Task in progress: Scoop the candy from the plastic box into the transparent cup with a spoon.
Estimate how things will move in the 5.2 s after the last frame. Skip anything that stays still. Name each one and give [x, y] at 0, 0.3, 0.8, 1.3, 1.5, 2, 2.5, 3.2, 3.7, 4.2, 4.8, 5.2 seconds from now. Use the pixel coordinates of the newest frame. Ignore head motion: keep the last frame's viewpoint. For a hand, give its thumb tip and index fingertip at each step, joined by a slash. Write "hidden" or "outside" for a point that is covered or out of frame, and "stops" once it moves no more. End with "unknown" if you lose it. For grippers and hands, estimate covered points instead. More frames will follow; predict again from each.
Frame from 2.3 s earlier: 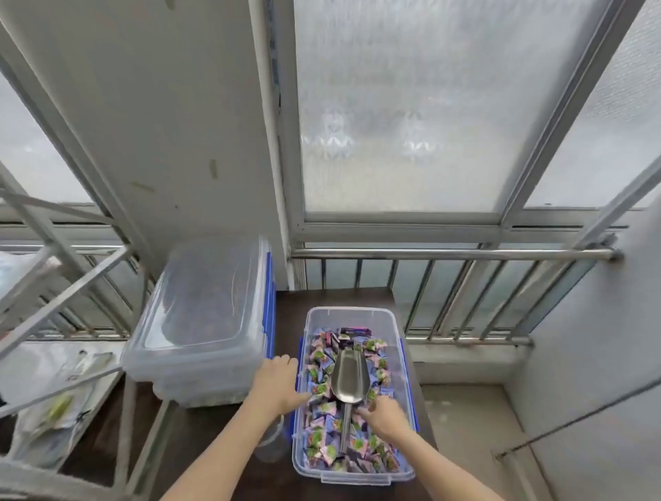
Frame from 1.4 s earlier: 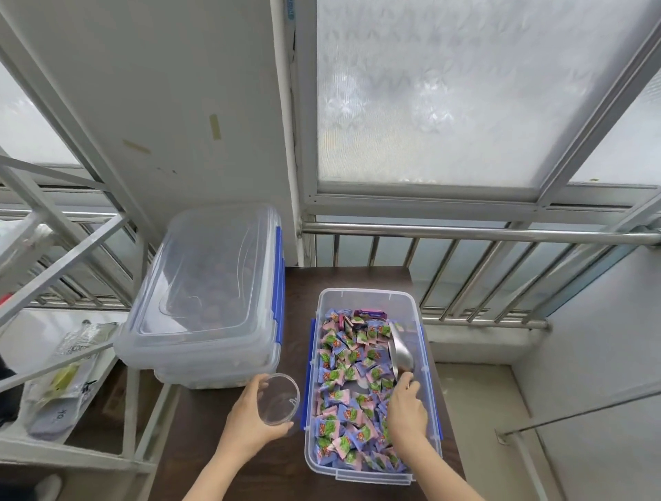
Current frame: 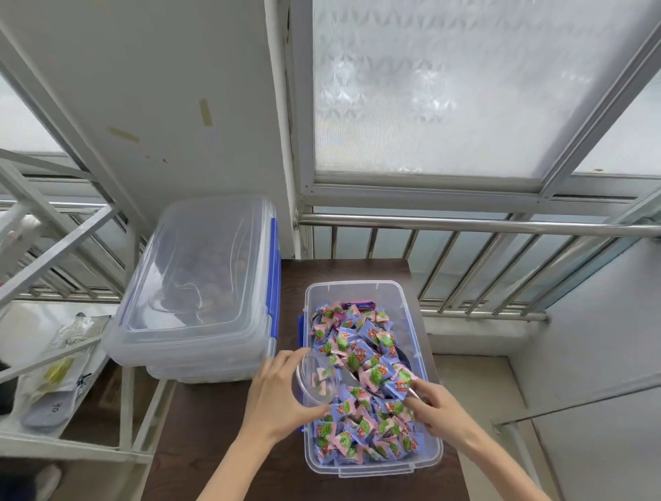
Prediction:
metal scoop: [390, 372] [390, 377] [385, 357] [389, 349] [368, 358] [357, 348] [403, 351] [374, 398] [350, 377] [369, 364] [335, 365] [366, 369]
transparent plastic cup: [314, 379] [328, 382] [328, 382] [321, 379] [327, 377] [312, 373] [284, 378] [285, 389] [287, 385] [297, 380] [299, 381] [292, 376]
portion of wrapped candies: [376, 367] [373, 378] [363, 367] [356, 366] [343, 373] [321, 372] [284, 379] [284, 390] [285, 387] [296, 382] [303, 378] [292, 379]
left hand: [336, 405]/[314, 348] [349, 406]/[336, 345] [353, 409]/[340, 343] [344, 404]/[332, 348] [347, 404]/[334, 343] [335, 401]/[321, 344] [309, 405]/[290, 353] [308, 413]/[287, 363] [308, 411]/[287, 361] [322, 405]/[300, 352] [319, 405]/[307, 354] [317, 404]/[297, 352]
right hand: [403, 400]/[397, 401] [423, 394]/[417, 391] [421, 355]/[431, 354] [428, 348]/[439, 347] [407, 357]/[412, 355] [400, 348]/[404, 350] [438, 361]/[444, 367] [396, 419]/[402, 426] [360, 402]/[355, 404] [384, 396]/[383, 405] [365, 358]/[391, 367] [404, 373]/[429, 390]

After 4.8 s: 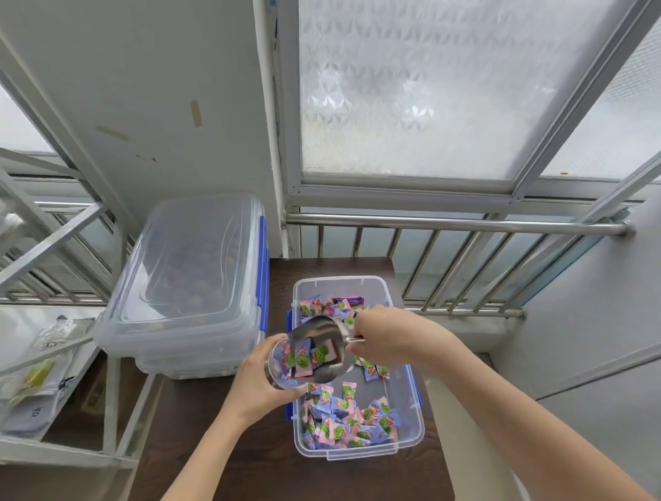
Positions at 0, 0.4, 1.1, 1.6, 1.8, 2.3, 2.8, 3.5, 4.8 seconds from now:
metal scoop: [322, 347] [351, 352] [327, 353] [321, 341] [325, 339] [355, 347] [329, 355] [318, 337] [328, 346]
portion of wrapped candies: [291, 363] [281, 364] [281, 363] [281, 363] [282, 362] [286, 359] [289, 366] [276, 364] [279, 366]
left hand: [307, 389]/[296, 341] [305, 387]/[286, 340] [300, 384]/[284, 339] [303, 382]/[282, 337] [303, 383]/[283, 336] [310, 377]/[291, 333] [309, 389]/[294, 338] [301, 386]/[283, 336] [301, 386]/[280, 339]
right hand: [350, 340]/[374, 347] [386, 355]/[409, 368] [342, 376]/[343, 380] [323, 364]/[322, 375] [328, 364]/[326, 374] [378, 366]/[387, 381] [361, 350]/[387, 360] [349, 334]/[375, 343] [336, 373]/[332, 380]

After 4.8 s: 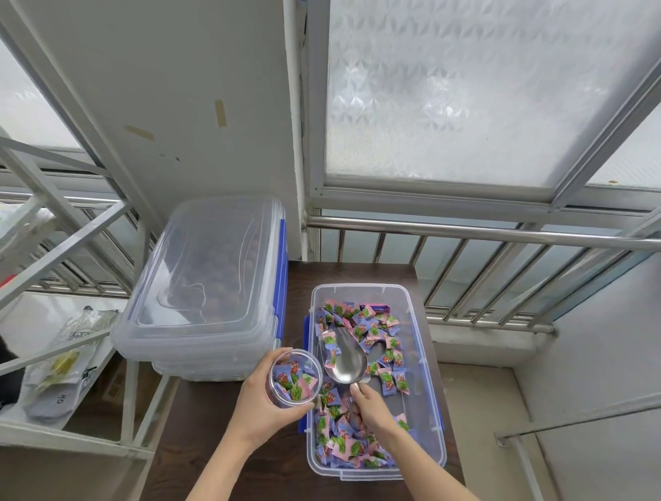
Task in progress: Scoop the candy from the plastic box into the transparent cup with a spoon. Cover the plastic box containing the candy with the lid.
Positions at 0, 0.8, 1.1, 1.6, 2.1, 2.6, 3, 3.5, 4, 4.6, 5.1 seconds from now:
metal scoop: [345, 358] [322, 368] [335, 364] [342, 370] [323, 373] [382, 368] [386, 374] [382, 379] [377, 376] [381, 382] [381, 382]
transparent plastic cup: [294, 378] [288, 380] [282, 383] [283, 382] [278, 383] [265, 395] [260, 408] [275, 396] [274, 394] [271, 399] [271, 399]
portion of wrapped candies: [294, 381] [289, 381] [282, 385] [284, 385] [275, 385] [261, 396] [256, 405] [273, 396] [272, 394] [268, 398] [268, 398]
left hand: [317, 405]/[297, 352] [313, 408]/[294, 355] [305, 412]/[286, 362] [303, 411]/[284, 361] [303, 409]/[284, 359] [288, 422]/[266, 371] [276, 431]/[255, 383] [295, 419]/[276, 375] [293, 423]/[273, 373] [196, 382]/[188, 371] [151, 298]/[135, 294]
right hand: [352, 387]/[348, 395] [356, 361]/[379, 370] [368, 356]/[388, 362] [380, 371]/[411, 384] [355, 369]/[377, 378] [406, 395]/[418, 416] [393, 404]/[389, 420] [384, 408]/[384, 415] [383, 406]/[382, 412] [347, 348]/[355, 344] [239, 301]/[274, 277]

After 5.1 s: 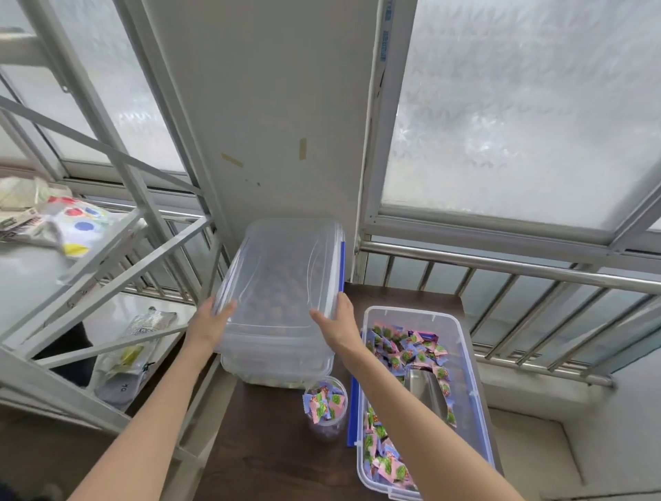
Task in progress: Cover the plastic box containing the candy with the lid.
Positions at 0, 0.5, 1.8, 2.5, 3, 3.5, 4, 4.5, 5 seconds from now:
clear plastic box lid: [281, 279] [283, 272] [423, 392] [425, 398] [432, 394] [434, 392] [433, 395] [431, 392] [427, 399]
left hand: [237, 298]/[220, 295] [242, 313]/[221, 292] [388, 447]/[357, 408] [390, 462]/[359, 418] [397, 448]/[366, 405] [397, 445]/[369, 403] [396, 445]/[368, 406] [391, 444]/[364, 404] [392, 456]/[364, 413]
right hand: [310, 309]/[337, 292] [323, 307]/[345, 281] [476, 452]/[489, 420] [476, 466]/[490, 432] [485, 465]/[498, 432] [487, 465]/[501, 433] [486, 464]/[501, 432] [483, 455]/[498, 426] [479, 469]/[493, 436]

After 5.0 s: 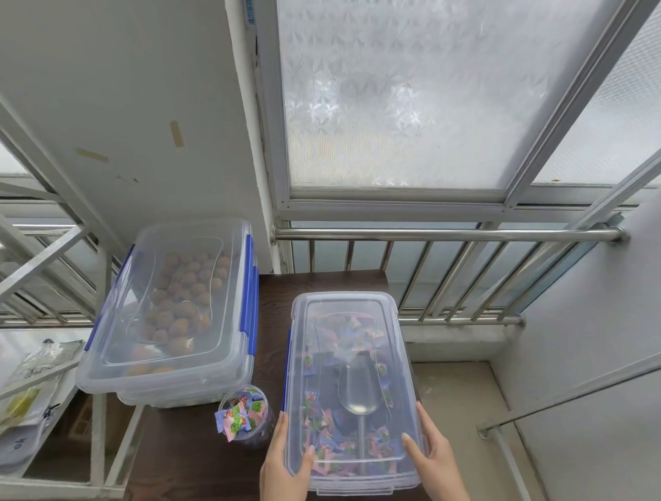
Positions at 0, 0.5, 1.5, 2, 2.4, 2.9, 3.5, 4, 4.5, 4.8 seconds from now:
left hand: [317, 452]/[288, 415] [317, 454]/[297, 413] [325, 449]/[288, 413] [317, 457]/[285, 421] [320, 453]/[290, 421] [318, 428]/[309, 431] [311, 425]/[285, 422] [309, 427]/[276, 413] [309, 434]/[287, 416] [308, 432]/[288, 413]
right hand: [403, 440]/[414, 404] [399, 439]/[414, 402] [400, 443]/[414, 404] [399, 443]/[413, 409] [399, 447]/[411, 416] [394, 416]/[401, 411] [391, 415]/[415, 404] [393, 413]/[420, 391] [395, 417]/[410, 400] [397, 412]/[412, 396]

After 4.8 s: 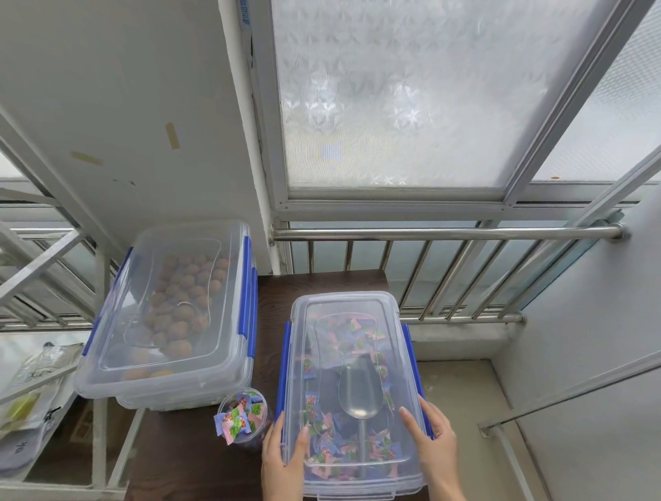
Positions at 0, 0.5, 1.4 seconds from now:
left hand: [307, 434]/[288, 415] [307, 439]/[288, 421] [315, 447]/[288, 429]
right hand: [397, 413]/[412, 397] [397, 423]/[411, 408] [394, 424]/[412, 417]

